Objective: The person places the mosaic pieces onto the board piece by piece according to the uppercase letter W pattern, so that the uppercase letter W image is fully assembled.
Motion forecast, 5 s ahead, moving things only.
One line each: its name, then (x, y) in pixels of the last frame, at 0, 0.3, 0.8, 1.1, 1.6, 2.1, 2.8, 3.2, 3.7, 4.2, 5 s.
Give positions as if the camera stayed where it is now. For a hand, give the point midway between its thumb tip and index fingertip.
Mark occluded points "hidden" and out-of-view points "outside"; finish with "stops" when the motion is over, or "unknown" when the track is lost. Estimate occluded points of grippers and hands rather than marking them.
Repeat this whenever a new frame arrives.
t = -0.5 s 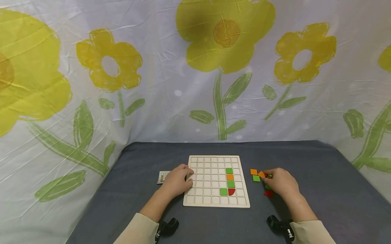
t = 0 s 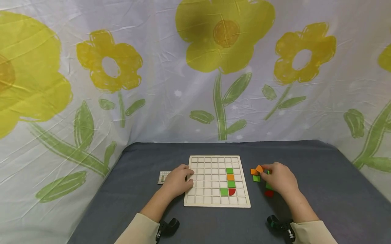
orange square tile: (260, 169) (255, 165) (243, 168) (232, 174) (217, 185) (216, 193) stops
right hand: (255, 170) (251, 167) (238, 169) (228, 174) (214, 185) (212, 192) (214, 192) (215, 186) (237, 172) (252, 178) (254, 178)

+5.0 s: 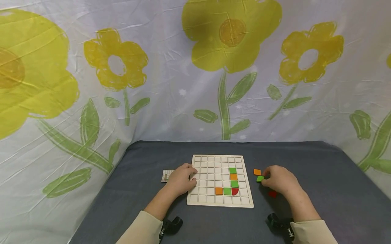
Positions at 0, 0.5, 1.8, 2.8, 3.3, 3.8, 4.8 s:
green square tile: (260, 179) (253, 168) (219, 183) stops
orange square tile: (257, 172) (257, 172) (257, 172) (257, 172) (257, 172) (252, 164) (225, 169)
right hand: (258, 178) (250, 169) (216, 182) (247, 167) (254, 172) (249, 166) (221, 169)

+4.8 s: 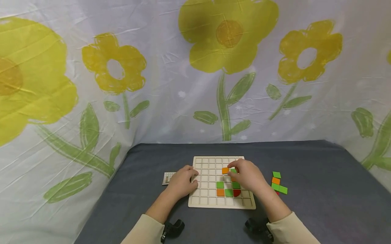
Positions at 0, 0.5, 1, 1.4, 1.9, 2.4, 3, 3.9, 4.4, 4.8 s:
orange square tile: (225, 170) (222, 179) stops
right hand: (222, 171) (219, 178) (220, 180) (219, 181) (216, 179) (217, 177) (216, 182) (229, 169) (262, 166) (274, 174)

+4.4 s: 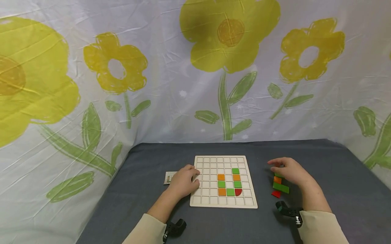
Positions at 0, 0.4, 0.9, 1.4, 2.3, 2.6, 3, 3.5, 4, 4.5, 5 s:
green square tile: (278, 175) (278, 174) (277, 173) (274, 167) (241, 157) (225, 167) (213, 184) (214, 192) stops
right hand: (263, 165) (275, 174) (273, 174) (271, 169) (239, 159) (223, 169) (212, 183) (213, 191) (208, 191) (209, 190) (215, 182)

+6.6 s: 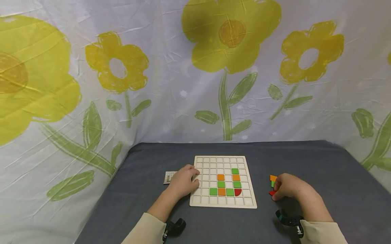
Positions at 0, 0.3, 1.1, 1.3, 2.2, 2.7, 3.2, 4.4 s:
red quarter-circle tile: (272, 193) (272, 192) (271, 186) (270, 184) (228, 173) (211, 181) (205, 191) (206, 191)
right hand: (268, 192) (268, 193) (271, 188) (269, 185) (226, 171) (210, 179) (204, 188) (226, 169)

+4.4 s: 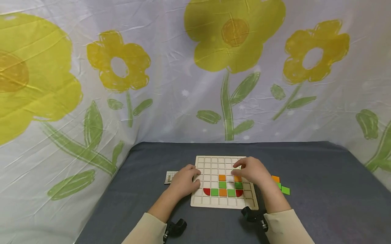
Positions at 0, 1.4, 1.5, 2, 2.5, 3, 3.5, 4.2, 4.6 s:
green square tile: hidden (275, 180) (274, 180) (271, 178) (266, 172) (245, 167) (222, 169) (207, 184) (206, 184)
right hand: (227, 169) (271, 182) (270, 181) (268, 179) (263, 175) (242, 168) (220, 170) (206, 183) (203, 183)

